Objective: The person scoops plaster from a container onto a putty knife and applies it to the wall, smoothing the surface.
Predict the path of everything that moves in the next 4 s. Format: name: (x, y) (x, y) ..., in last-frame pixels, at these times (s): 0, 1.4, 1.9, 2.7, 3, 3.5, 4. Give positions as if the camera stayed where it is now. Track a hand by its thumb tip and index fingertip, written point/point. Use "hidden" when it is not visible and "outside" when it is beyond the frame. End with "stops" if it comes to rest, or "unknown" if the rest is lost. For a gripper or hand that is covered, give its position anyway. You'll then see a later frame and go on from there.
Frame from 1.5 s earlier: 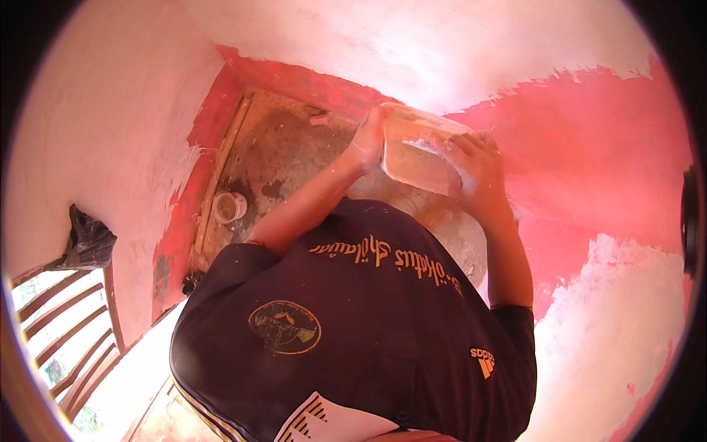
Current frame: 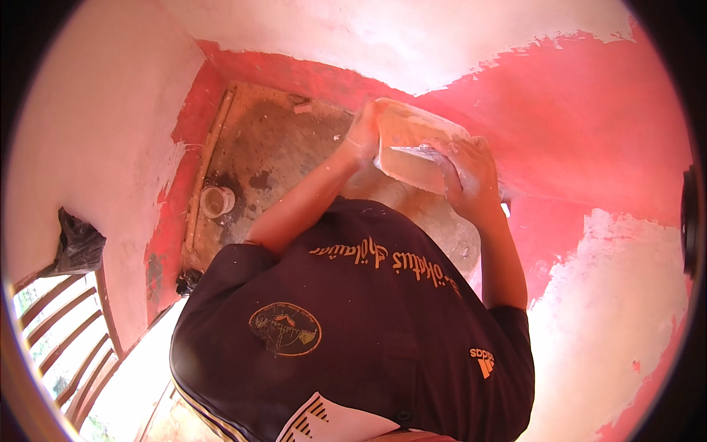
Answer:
clear rectangular plaster container: (422, 146) (509, 207) (521, 205) (519, 182) (517, 180) (515, 165) (509, 163)
wide red putty knife: (425, 154) (540, 218) (542, 221) (542, 222) (537, 228) (536, 241) (561, 188)
left hand: (378, 98)/(405, 107) (492, 163)/(506, 175) (506, 168)/(517, 176) (501, 146)/(512, 151) (496, 141)/(512, 149) (494, 137)/(510, 141) (491, 139)/(501, 134)
right hand: (448, 158)/(433, 139) (552, 226)/(552, 212) (556, 229)/(554, 219) (550, 238)/(551, 236) (545, 244)/(549, 243) (537, 253)/(550, 256) (568, 204)/(571, 201)

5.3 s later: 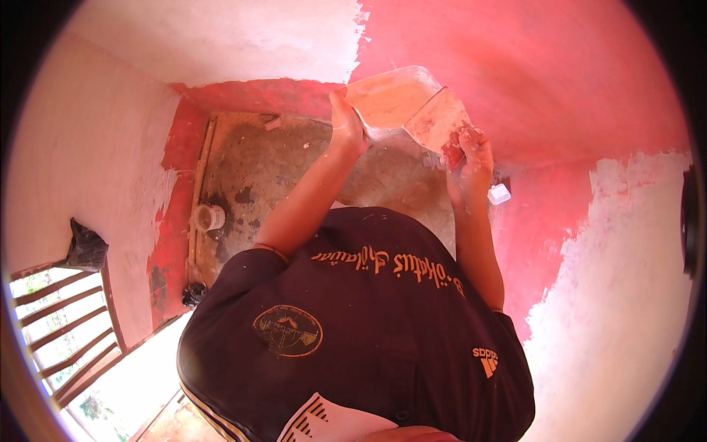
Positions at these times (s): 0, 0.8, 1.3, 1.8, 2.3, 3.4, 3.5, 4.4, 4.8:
clear rectangular plaster container: (392, 101) (384, 98) (389, 97) (381, 103) (339, 93) (266, 66) (263, 68) (257, 56) (256, 62)
wide red putty knife: (441, 126) (446, 124) (421, 151) (423, 136) (433, 126) (247, 96) (265, 66) (281, 54) (283, 50)
left hand: (344, 89)/(377, 79) (336, 86)/(373, 75) (338, 88)/(371, 77) (323, 93)/(350, 80) (282, 92)/(307, 79) (220, 68)/(244, 57) (219, 69)/(244, 58) (213, 61)/(238, 49) (219, 63)/(244, 49)
right hand: (463, 135)/(466, 133) (472, 129)/(471, 123) (447, 150)/(445, 140) (452, 135)/(450, 128) (452, 138)/(457, 130) (259, 111)/(269, 106) (273, 87)/(283, 83) (288, 64)/(294, 60) (300, 36)/(302, 35)

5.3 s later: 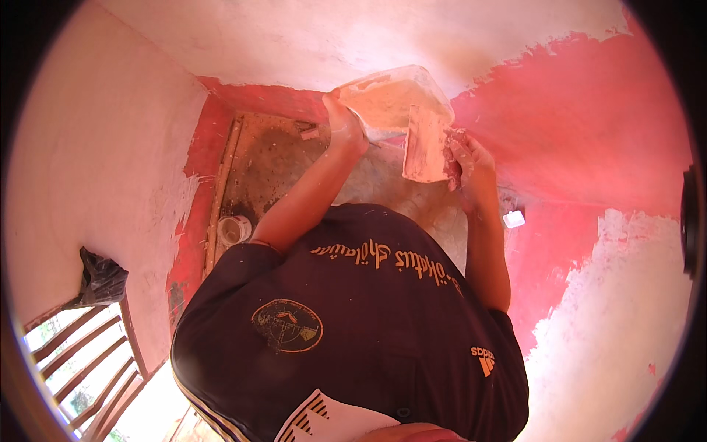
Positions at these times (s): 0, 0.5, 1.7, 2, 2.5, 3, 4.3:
clear rectangular plaster container: (392, 102) (397, 99) (412, 141) (415, 144) (413, 143) (408, 146) (474, 174)
wide red putty knife: (429, 146) (431, 169) (480, 161) (475, 167) (466, 166) (458, 170) (505, 201)
left hand: (334, 90)/(363, 79) (336, 85)/(361, 74) (373, 118)/(404, 112) (378, 124)/(397, 111) (377, 128)/(388, 111) (372, 129)/(395, 116) (441, 152)/(462, 147)
right hand: (454, 143)/(446, 139) (457, 164)/(449, 158) (494, 140)/(492, 124) (483, 132)/(480, 121) (472, 137)/(469, 131) (457, 142)/(455, 133) (527, 189)/(521, 178)

